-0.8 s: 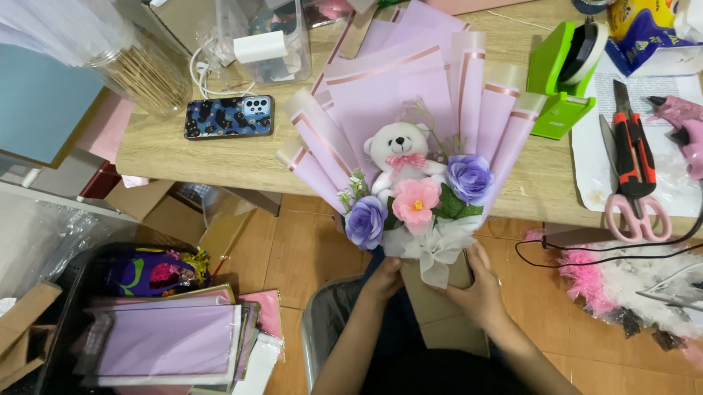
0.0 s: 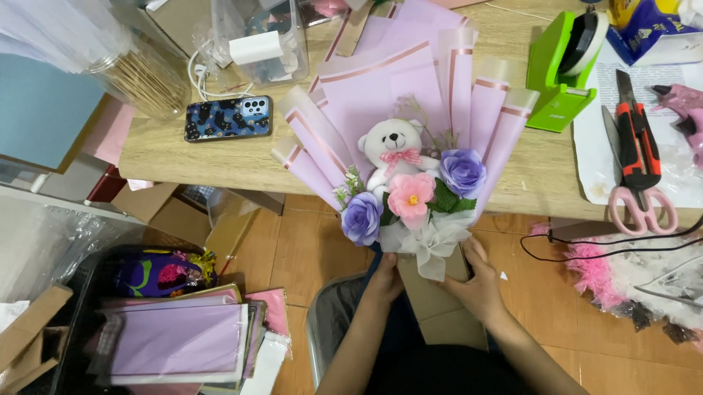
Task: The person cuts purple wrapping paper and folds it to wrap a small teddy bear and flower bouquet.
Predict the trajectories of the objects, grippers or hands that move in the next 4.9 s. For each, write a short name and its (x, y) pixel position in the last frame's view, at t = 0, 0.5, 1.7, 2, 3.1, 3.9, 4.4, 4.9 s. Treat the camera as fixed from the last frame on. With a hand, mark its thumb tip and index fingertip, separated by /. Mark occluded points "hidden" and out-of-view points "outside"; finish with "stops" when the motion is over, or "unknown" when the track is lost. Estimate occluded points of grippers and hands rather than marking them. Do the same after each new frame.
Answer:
teddy bear and flower bouquet in purple wrapping: (411, 194) (406, 194) (399, 177) (398, 177) (407, 189) stops
left hand: (391, 250)/(410, 229) (382, 246)/(416, 236) (535, 84)/(541, 85) (520, 91)/(513, 81) (397, 246)/(402, 219) (409, 250)/(411, 225) (408, 250)/(412, 224) (410, 254)/(417, 230)
right hand: (432, 278)/(458, 232) (431, 274)/(454, 228) (429, 276)/(457, 225) (430, 277)/(456, 226) (434, 273)/(462, 226) (464, 234)/(470, 220) (461, 235)/(466, 228) (468, 235)/(469, 229)

